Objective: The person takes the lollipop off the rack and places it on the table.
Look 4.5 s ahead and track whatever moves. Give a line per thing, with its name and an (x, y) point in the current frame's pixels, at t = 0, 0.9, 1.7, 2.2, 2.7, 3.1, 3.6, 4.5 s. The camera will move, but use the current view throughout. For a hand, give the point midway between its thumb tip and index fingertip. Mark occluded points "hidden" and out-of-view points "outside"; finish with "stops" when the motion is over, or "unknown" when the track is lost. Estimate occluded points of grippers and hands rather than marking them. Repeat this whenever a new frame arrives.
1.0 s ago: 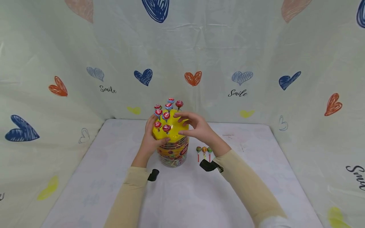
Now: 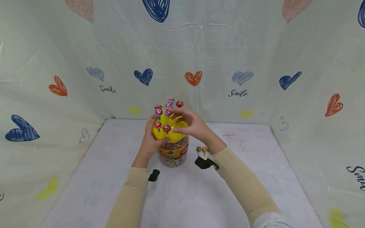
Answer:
blue and pink lollipop: (168, 113) (196, 132) (198, 158) (202, 163) (200, 164) stops
right hand: (169, 120) (195, 137) (197, 161) (201, 165) (198, 166) stops

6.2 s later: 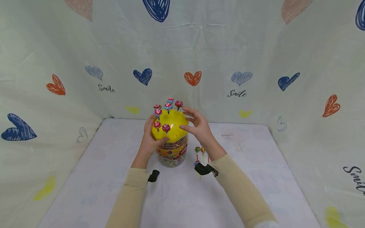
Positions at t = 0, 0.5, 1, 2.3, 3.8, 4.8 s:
dark red lollipop: (179, 104) (178, 104) (180, 102) (203, 136) (204, 163) (204, 163)
right hand: (180, 116) (175, 112) (177, 110) (201, 141) (202, 167) (201, 167)

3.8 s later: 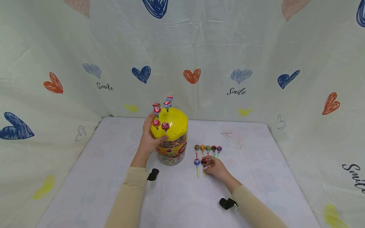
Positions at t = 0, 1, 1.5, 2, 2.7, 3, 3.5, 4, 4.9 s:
blue and pink lollipop: (167, 104) (167, 104) (167, 104) (167, 104) (167, 104) (167, 104) (167, 104) (167, 105) (180, 108)
right hand: (201, 166) (201, 166) (201, 164) (201, 146) (186, 124) (179, 117) (169, 113) (166, 112) (179, 114)

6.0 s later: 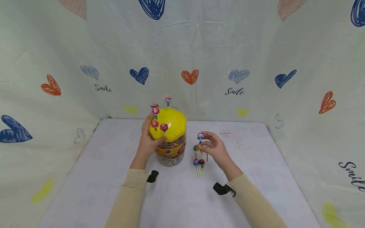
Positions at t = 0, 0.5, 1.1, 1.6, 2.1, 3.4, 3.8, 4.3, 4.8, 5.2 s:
blue and pink lollipop: (200, 137) (207, 148) (209, 159) (209, 162) stops
right hand: (199, 141) (205, 152) (207, 162) (207, 166) (205, 166) (205, 159) (199, 145) (184, 134) (173, 131) (167, 133)

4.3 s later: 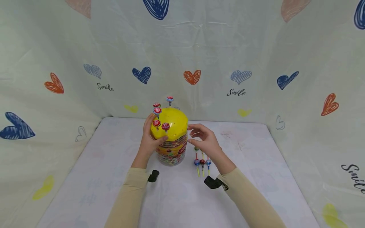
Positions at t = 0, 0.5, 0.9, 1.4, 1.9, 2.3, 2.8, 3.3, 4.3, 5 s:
magenta lollipop: (165, 127) (165, 127) (165, 127) (165, 126) (165, 127) (166, 126) (172, 120) (193, 128) (214, 150) (217, 162)
right hand: (186, 134) (175, 130) (169, 132) (167, 133) (167, 132) (167, 131) (172, 125) (191, 133) (214, 155) (215, 166)

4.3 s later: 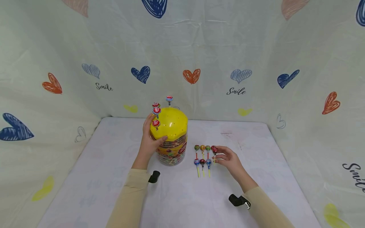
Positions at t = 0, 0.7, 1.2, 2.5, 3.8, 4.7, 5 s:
magenta lollipop: (214, 150) (217, 161) (215, 162) (214, 163) hidden hidden hidden
right hand: (214, 154) (215, 166) (214, 166) (212, 148) (169, 107) (167, 104) (173, 101)

